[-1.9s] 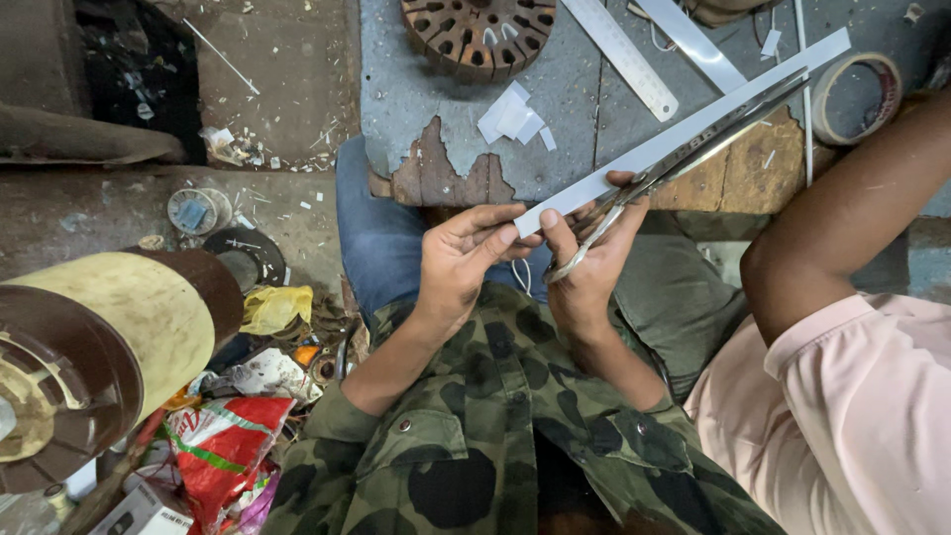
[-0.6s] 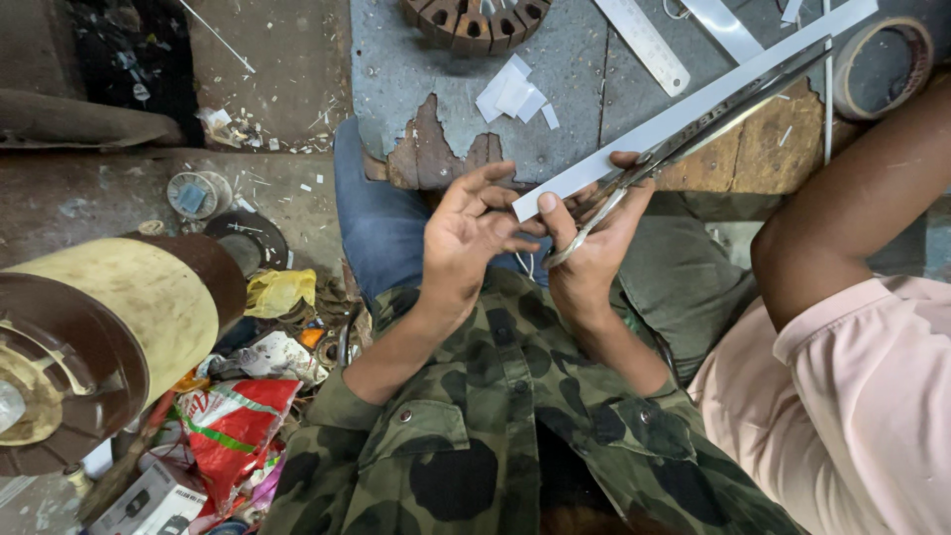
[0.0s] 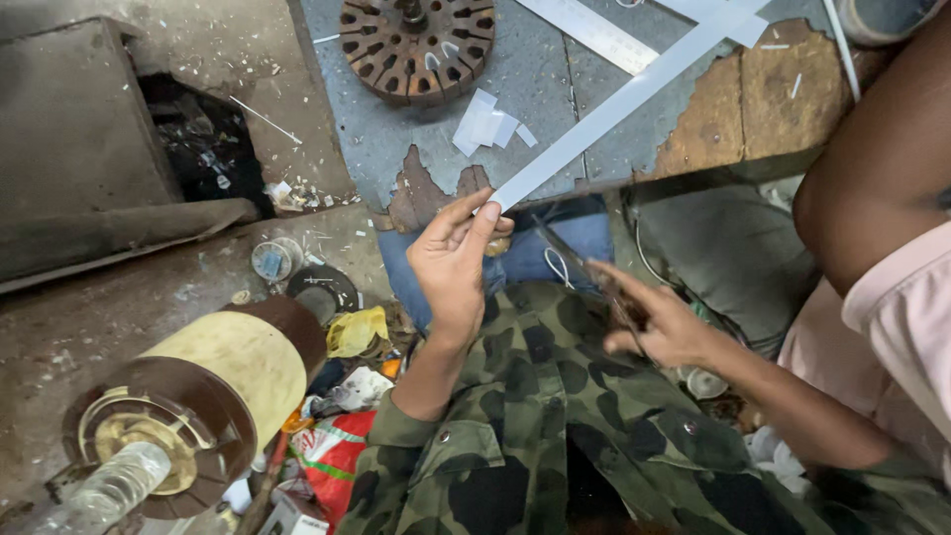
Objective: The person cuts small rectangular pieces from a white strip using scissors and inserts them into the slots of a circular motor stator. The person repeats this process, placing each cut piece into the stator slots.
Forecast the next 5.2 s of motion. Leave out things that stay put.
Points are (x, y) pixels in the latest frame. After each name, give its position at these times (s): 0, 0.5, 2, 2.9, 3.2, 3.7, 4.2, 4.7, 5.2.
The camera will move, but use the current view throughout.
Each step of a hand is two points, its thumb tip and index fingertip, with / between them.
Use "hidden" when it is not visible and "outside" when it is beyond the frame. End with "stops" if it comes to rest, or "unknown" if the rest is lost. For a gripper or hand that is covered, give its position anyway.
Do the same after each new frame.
large metal scissors: (591, 275) (564, 270) (585, 237) (615, 150) (615, 147) (620, 149) (610, 239) (572, 269) (562, 268)
long white insulation strip: (632, 94) (639, 114) (608, 97) (630, 98) (631, 97) (639, 95) (658, 110) (657, 122) (647, 108)
left hand: (491, 212)/(487, 191) (505, 217)/(502, 199) (476, 233)/(472, 212) (487, 248)/(489, 221) (489, 247)/(491, 219) (476, 252)/(464, 195) (504, 211)/(494, 187) (516, 217)/(512, 199) (510, 218)/(508, 199)
right hand: (602, 341)/(594, 253) (581, 331)/(543, 254) (535, 252)/(570, 189) (512, 219)/(578, 151) (513, 217)/(578, 152) (514, 211)/(580, 155) (575, 282)/(618, 205) (585, 329)/(557, 249) (559, 324)/(545, 248)

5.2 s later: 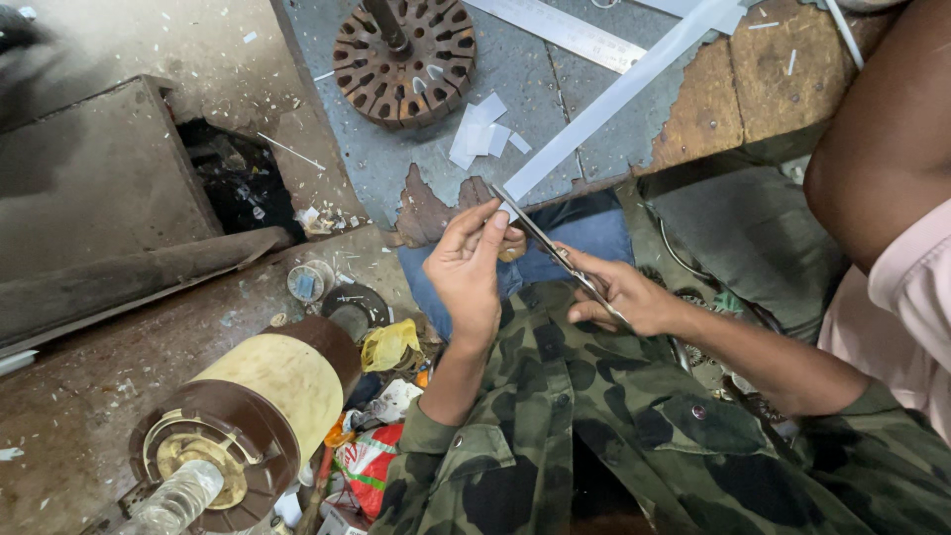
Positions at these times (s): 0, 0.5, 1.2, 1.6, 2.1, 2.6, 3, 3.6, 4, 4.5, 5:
large metal scissors: (566, 263) (638, 183) (607, 199) (628, 149) (619, 149) (632, 157) (630, 153) (585, 264) (561, 255) (590, 209) (550, 177)
long white insulation strip: (624, 89) (654, 65) (611, 90) (635, 102) (613, 107) (616, 112) (640, 101) (648, 87) (624, 93) (602, 89) (602, 89)
left hand: (499, 220)/(496, 202) (447, 197)/(444, 174) (489, 241)/(485, 221) (496, 252)/(498, 221) (490, 255)/(492, 231) (488, 255)/(492, 222) (499, 225)/(494, 201) (499, 205)/(496, 186) (499, 210)/(497, 193) (465, 182)/(459, 156) (475, 249)/(479, 231)
right hand: (567, 320)/(548, 244) (591, 232)/(632, 148) (537, 243)/(577, 192) (523, 219)/(582, 158) (512, 227)/(574, 162) (516, 228)/(582, 164) (525, 215)/(590, 160) (591, 333)/(574, 240) (569, 313)/(547, 238) (577, 274)/(581, 192) (541, 229)/(573, 139)

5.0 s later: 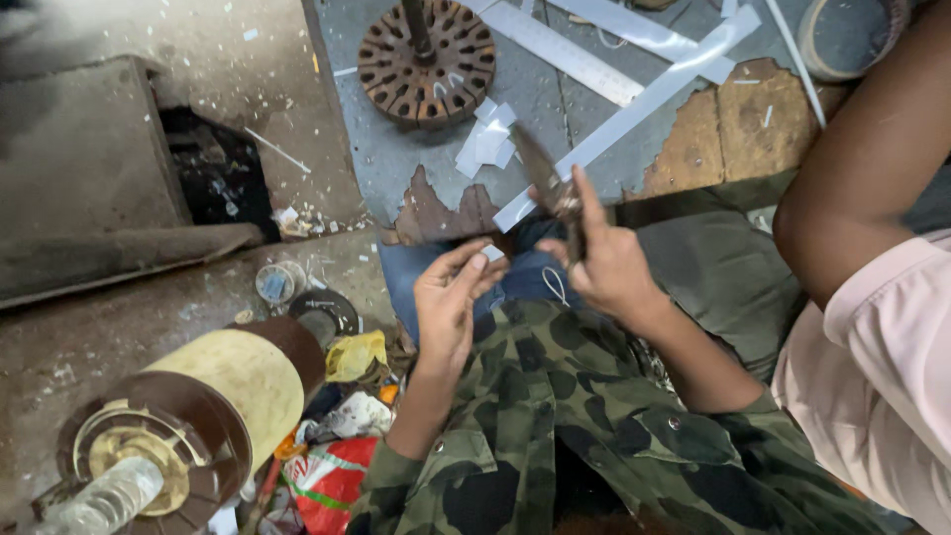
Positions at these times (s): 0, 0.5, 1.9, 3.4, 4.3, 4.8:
large metal scissors: (559, 196) (605, 197) (615, 203) (641, 175) (621, 187) (623, 169)
long white insulation strip: (630, 116) (624, 132) (625, 113) (647, 97) (656, 124) (629, 134)
left hand: (478, 257)/(483, 241) (495, 249)/(492, 229) (490, 224)/(484, 201) (475, 218)/(475, 197) (499, 252)/(501, 228) (492, 260)/(496, 236)
right hand: (544, 244)/(585, 163) (523, 247)/(576, 195) (557, 251)/(614, 182) (593, 216)/(654, 141) (529, 228)/(589, 177) (520, 235)/(583, 171)

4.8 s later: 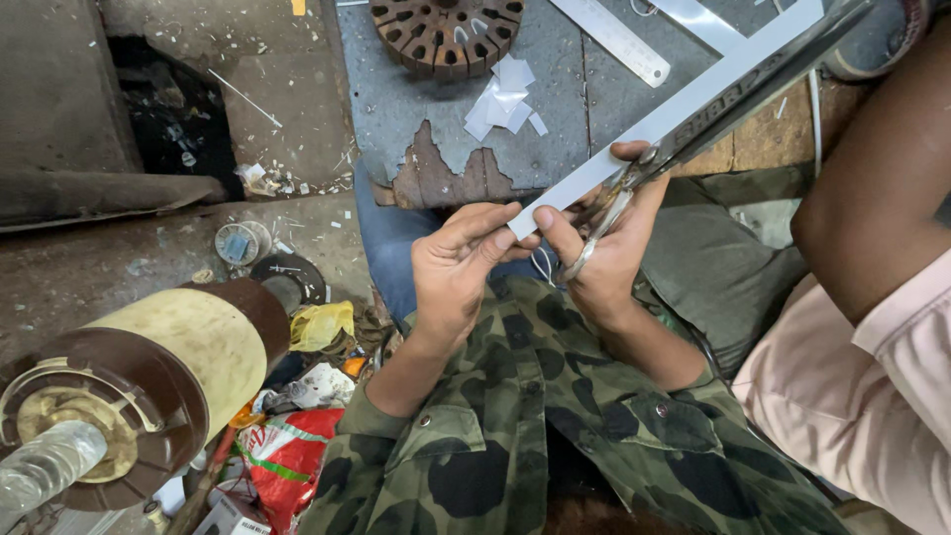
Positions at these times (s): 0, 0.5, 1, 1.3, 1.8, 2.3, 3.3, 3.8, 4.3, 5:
large metal scissors: (663, 152) (668, 154) (672, 154) (672, 163) (581, 278) (566, 260) (600, 215) (647, 124) outside (691, 68)
long white insulation strip: (669, 116) (674, 119) (677, 117) (700, 112) (671, 117) (667, 129) (682, 43) stops
small white rectangular piece: hidden hidden hidden hidden hidden hidden (573, 148) (529, 220) (537, 229) (555, 227)
left hand: (507, 233)/(513, 209) (510, 231)/(518, 208) (506, 227)/(518, 197) (532, 224)/(524, 180) (525, 187)/(522, 163) (551, 196)/(549, 176) (613, 162)/(612, 139) (547, 237)/(546, 215) (550, 247)/(551, 229) (559, 241)/(559, 229)
right hand: (542, 210)/(617, 149) (546, 208)/(624, 151) (547, 204)/(622, 156) (550, 202)/(632, 159) (569, 333)/(590, 247) (585, 326)/(567, 236) (622, 292)/(628, 210) (693, 183)/(719, 116) (696, 63)/outside (700, 145)/(755, 79)

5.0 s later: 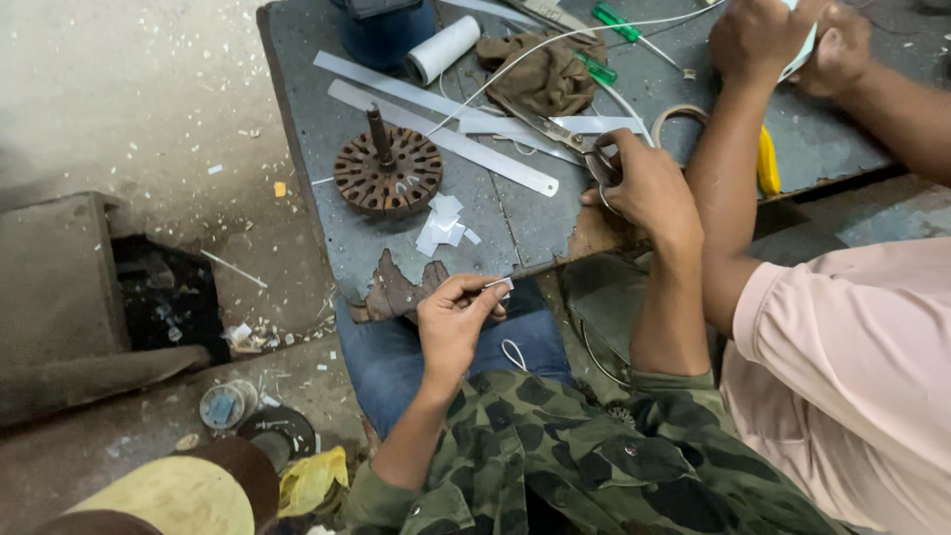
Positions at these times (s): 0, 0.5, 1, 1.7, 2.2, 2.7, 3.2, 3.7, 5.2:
rusty slotted motor stator: (388, 171) (388, 171) (388, 171) (388, 171) (388, 171) (388, 171) (420, 179) (391, 257) (406, 238)
small white rectangular piece: (504, 284) (517, 256) (546, 192) stops
small white rectangular piece: (502, 294) (474, 286) (454, 311) (456, 300) (470, 320) (533, 300) (585, 300) (540, 284) hidden
left hand: (500, 287)/(497, 278) (495, 282)/(494, 271) (446, 315)/(446, 300) (447, 306)/(451, 296) (459, 320)/(454, 312) (460, 277)/(449, 245) (416, 224)/(429, 199) (366, 283)/(334, 263) (391, 264)/(356, 236)
right hand: (586, 192)/(606, 140) (521, 247)/(515, 236) (432, 265)/(413, 238) (469, 309)/(468, 293) (487, 317)/(478, 302) (544, 316)/(544, 297) (591, 314)/(596, 297) (548, 287)/(552, 275) (446, 229)/(446, 215)

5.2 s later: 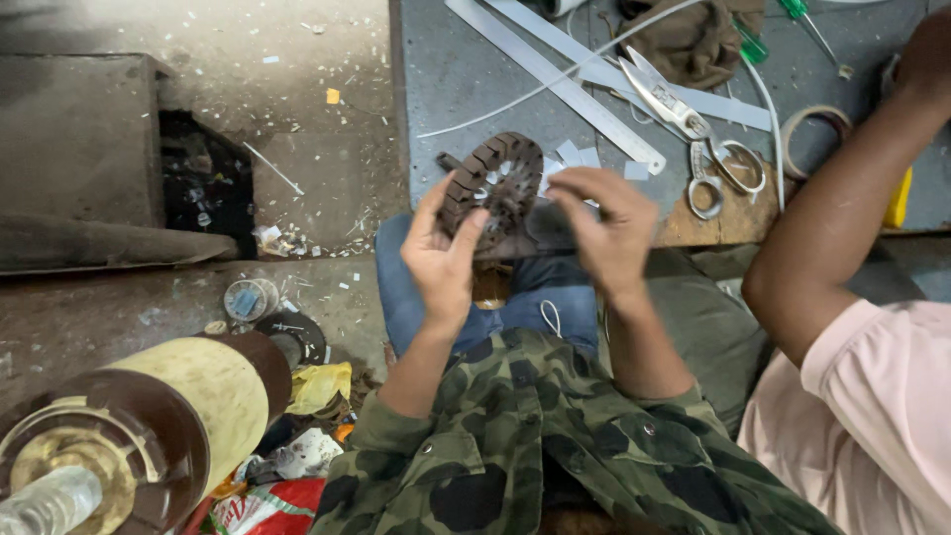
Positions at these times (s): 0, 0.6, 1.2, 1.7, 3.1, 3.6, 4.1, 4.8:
small white rectangular piece: hidden hidden (525, 256) (498, 274) (491, 200) hidden hidden hidden
left hand: (480, 212)/(451, 173) (484, 194)/(443, 169) (517, 267)/(512, 254) (490, 281)/(485, 269) (486, 212)/(462, 173) (503, 188)/(470, 157) (509, 213)/(463, 181) (525, 264)/(521, 254)
right hand: (550, 191)/(555, 176) (599, 208)/(609, 186) (542, 266)/(540, 251) (521, 290)/(508, 270) (516, 197)/(518, 181) (603, 172)/(597, 146) (635, 188)/(634, 173) (545, 264)/(539, 250)

